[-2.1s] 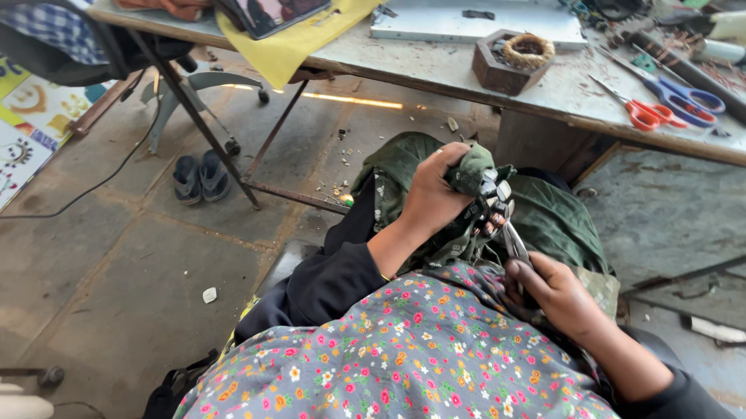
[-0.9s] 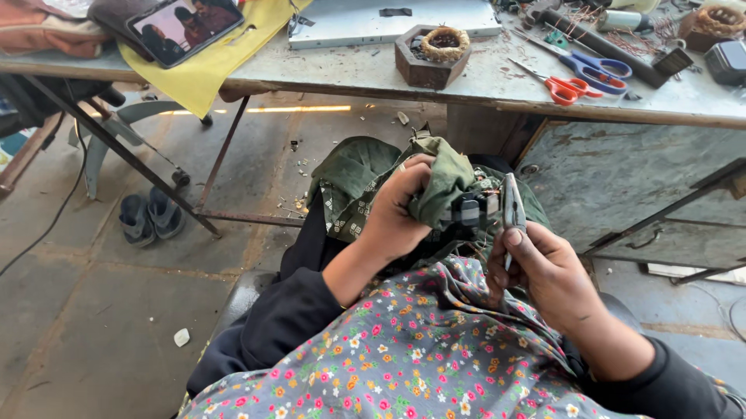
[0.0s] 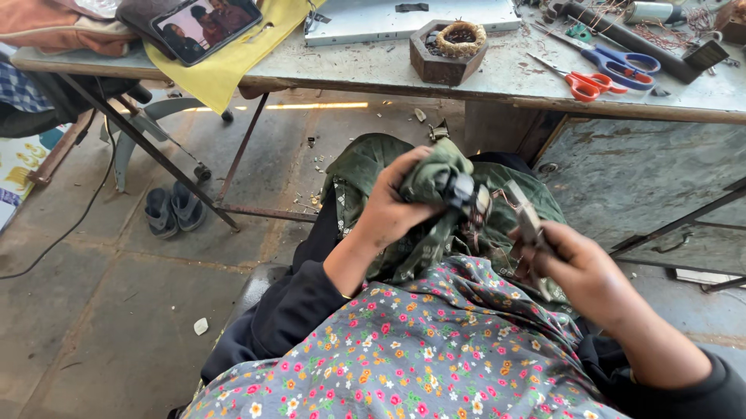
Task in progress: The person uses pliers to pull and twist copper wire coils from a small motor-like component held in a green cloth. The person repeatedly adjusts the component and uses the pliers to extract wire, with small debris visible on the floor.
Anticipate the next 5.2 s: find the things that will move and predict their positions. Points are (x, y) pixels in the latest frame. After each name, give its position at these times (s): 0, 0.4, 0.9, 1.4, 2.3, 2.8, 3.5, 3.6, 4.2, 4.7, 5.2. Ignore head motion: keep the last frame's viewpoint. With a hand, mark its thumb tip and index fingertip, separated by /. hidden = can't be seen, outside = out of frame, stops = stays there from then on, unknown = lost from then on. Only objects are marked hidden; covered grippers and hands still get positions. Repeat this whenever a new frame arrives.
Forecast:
metal needle-nose pliers: (528, 221) (522, 249) (504, 240) (503, 251) (511, 233) (506, 224) (517, 232) (515, 238) (507, 246) (514, 254) (499, 240)
small motor stator with copper coils: (469, 196) (462, 193) (469, 208) (482, 226) (476, 208) (479, 197) (467, 189) (470, 189) (461, 190) (471, 201) (458, 202)
green patterned cloth: (434, 177) (426, 174) (446, 197) (459, 210) (441, 200) (448, 218) (423, 169) (427, 168) (421, 164) (430, 166) (426, 185)
left hand: (442, 208)/(433, 159) (440, 203)/(432, 164) (456, 219)/(456, 184) (459, 223)/(460, 188) (456, 208)/(445, 175) (448, 199)/(443, 177) (444, 190)/(412, 138) (444, 190)/(411, 137) (444, 190)/(419, 139) (452, 199)/(414, 138) (443, 197)/(418, 149)
right hand: (528, 254)/(514, 239) (532, 275)/(519, 260) (516, 272)/(509, 256) (506, 278)/(501, 258) (508, 257)/(497, 278) (496, 246)/(485, 249) (525, 255)/(509, 230) (522, 258)/(505, 236) (516, 268)/(496, 249) (521, 277)/(503, 251) (488, 271)/(502, 264)

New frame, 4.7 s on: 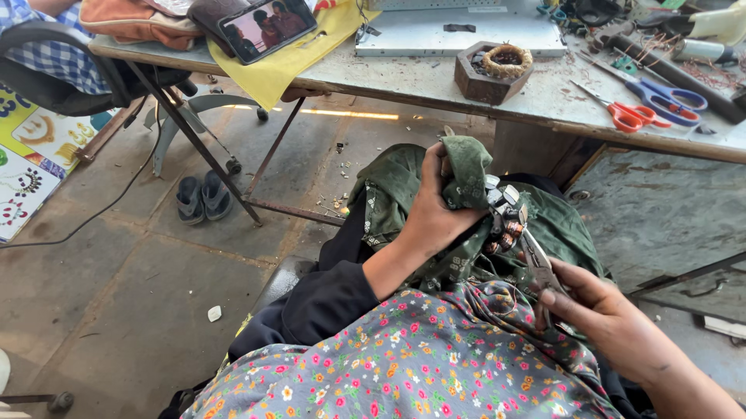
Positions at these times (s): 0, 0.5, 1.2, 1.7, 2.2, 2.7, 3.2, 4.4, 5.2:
metal needle-nose pliers: (541, 271) (526, 257) (530, 272) (607, 237) (588, 256) (561, 256) (560, 251) (519, 270) (520, 282)
small motor stator with copper coils: (504, 213) (489, 214) (485, 245) (546, 233) (538, 266) (525, 236) (524, 218) (483, 207) (486, 213)
green patterned cloth: (466, 175) (457, 194) (449, 201) (509, 194) (504, 260) (494, 235) (497, 222) (461, 205) (469, 215)
left hand: (485, 209)/(453, 146) (474, 208)/(454, 158) (475, 215)/(433, 188) (478, 196)/(497, 189) (513, 249)/(530, 239) (496, 260)/(513, 211) (490, 232)/(495, 186) (470, 209)/(460, 174) (475, 217)/(471, 183)
right hand: (547, 295)/(529, 267) (512, 286)/(526, 280) (528, 292)/(529, 328) (589, 256)/(579, 265) (579, 265)/(590, 254) (559, 278)/(552, 285) (559, 269)/(545, 292) (522, 294)/(508, 274) (523, 299)/(509, 282)

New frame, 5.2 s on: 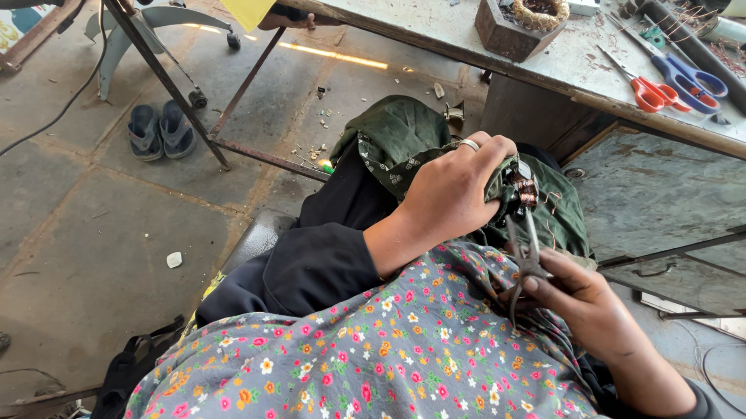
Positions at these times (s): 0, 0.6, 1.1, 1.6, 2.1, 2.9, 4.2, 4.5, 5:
metal needle-nose pliers: (528, 263) (537, 255) (528, 265) (533, 254) (542, 250) (536, 254) (562, 251) (587, 234) (587, 241)
small motor stator with copper coils: (519, 186) (522, 185) (518, 197) (521, 199) (506, 203) (507, 209) (536, 178) (554, 184) (561, 166)
green patterned cloth: (498, 186) (499, 183) (499, 193) (503, 194) (492, 194) (487, 201) (497, 161) (511, 191) (509, 170)
left hand: (502, 189)/(509, 149) (507, 192)/(513, 149) (509, 203)/(511, 166) (501, 207)/(508, 169) (488, 214)/(487, 169) (484, 224)/(517, 190) (508, 188)/(513, 123) (504, 179)/(520, 154) (524, 198)/(518, 156)
right hand: (530, 281)/(515, 262) (543, 273)/(524, 252) (534, 285)/(519, 270) (537, 276)/(521, 259) (539, 280)/(557, 246) (553, 264)/(536, 268) (562, 283)/(554, 268) (581, 267)/(565, 266) (585, 270)/(571, 261)

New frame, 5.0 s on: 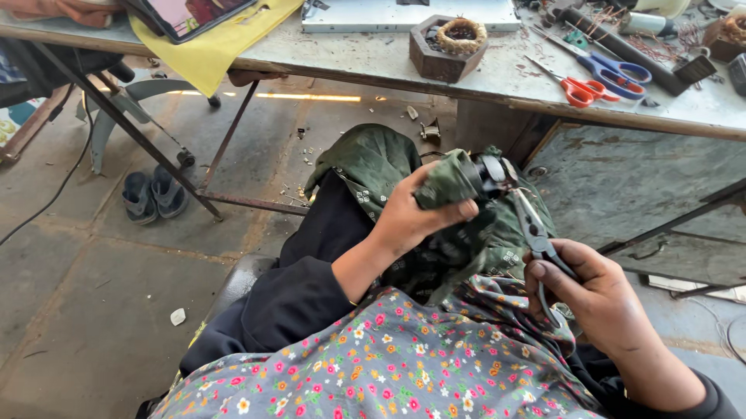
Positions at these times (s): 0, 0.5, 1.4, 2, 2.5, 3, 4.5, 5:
metal needle-nose pliers: (537, 239) (530, 248) (508, 265) (592, 230) (527, 249) (520, 254) (534, 277) (540, 267)
small motor stator with copper coils: (492, 176) (470, 192) (434, 183) (463, 196) (472, 214) (474, 214) (505, 226) (512, 214)
green patterned cloth: (449, 186) (441, 212) (417, 219) (425, 210) (435, 225) (439, 224) (474, 212) (467, 205)
left hand: (463, 210)/(458, 172) (440, 162)/(457, 178) (415, 154)/(435, 166) (442, 169)/(456, 177) (456, 173)/(468, 184) (455, 175)/(470, 186) (469, 247)/(481, 187) (477, 248)/(494, 195)
right hand: (540, 266)/(528, 259) (532, 270)/(522, 257) (531, 294)/(522, 277) (592, 256)/(588, 228) (539, 266)/(527, 234) (532, 273)/(528, 241) (550, 288)/(541, 291) (560, 285)/(536, 309)

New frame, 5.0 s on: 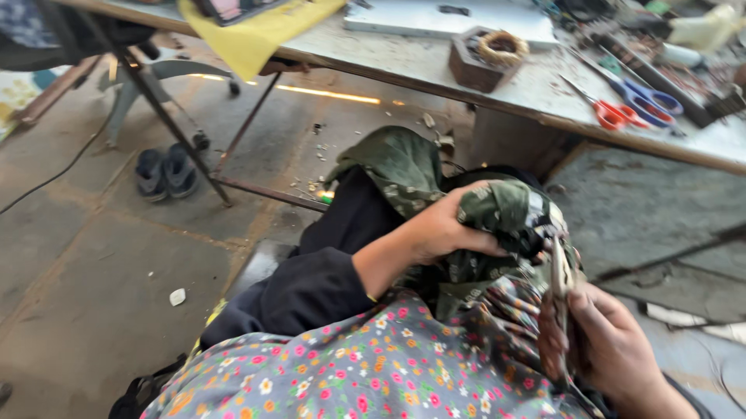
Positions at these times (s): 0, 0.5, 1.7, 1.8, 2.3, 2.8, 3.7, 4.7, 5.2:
metal needle-nose pliers: (561, 279) (558, 276) (548, 287) (546, 275) (541, 254) (523, 269) (529, 271) (560, 263) (573, 260)
small motor stator with copper coils: (541, 223) (546, 219) (520, 219) (525, 217) (483, 164) (516, 218) (476, 182) (473, 176) (485, 196)
green patterned cloth: (495, 209) (506, 202) (477, 194) (484, 195) (440, 157) (478, 201) (435, 201) (439, 202) (446, 207)
copper wire strand: hidden hidden hidden hidden (518, 189) (516, 199) (514, 217) (540, 235) hidden
left hand: (502, 254)/(524, 202) (512, 234)/(514, 188) (482, 237)/(502, 188) (482, 227)/(493, 179) (465, 191)/(462, 151) (475, 232)/(481, 173) (443, 178)/(457, 183) (449, 173)/(463, 183) (470, 196)/(477, 187)
right hand: (582, 299)/(553, 320) (563, 301)/(555, 280) (563, 314)/(541, 303) (560, 303)/(541, 286) (553, 273)/(548, 250) (542, 281)/(535, 252) (564, 252)/(531, 237) (582, 270)/(580, 239) (583, 291)/(571, 266)

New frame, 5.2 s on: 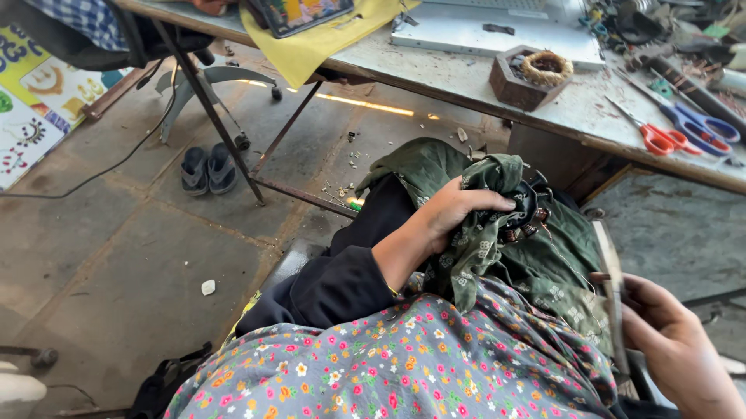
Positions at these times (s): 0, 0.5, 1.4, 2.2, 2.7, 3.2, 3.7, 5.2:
metal needle-nose pliers: (612, 279) (579, 289) (575, 279) (550, 289) (549, 308) (548, 283) (592, 274) (570, 285)
small motor stator with copper coils: (525, 207) (539, 221) (541, 245) (524, 237) (536, 262) (519, 220) (554, 221) (564, 230)
green patterned cloth: (484, 215) (500, 223) (511, 221) (501, 212) (521, 234) (493, 259) (521, 241) (521, 231)
left hand: (509, 206)/(516, 198) (523, 215)/(530, 211) (528, 242)/(539, 222) (510, 225)/(502, 195) (511, 238)/(520, 206) (505, 213)/(508, 205) (527, 236)/(534, 222) (529, 243)/(517, 202)
right hand: (621, 312)/(609, 286) (588, 321)/(592, 291) (580, 307)/(592, 273) (554, 313)/(566, 302) (558, 330)/(567, 325) (547, 315)/(549, 304) (584, 301)/(592, 306) (588, 293)/(562, 327)

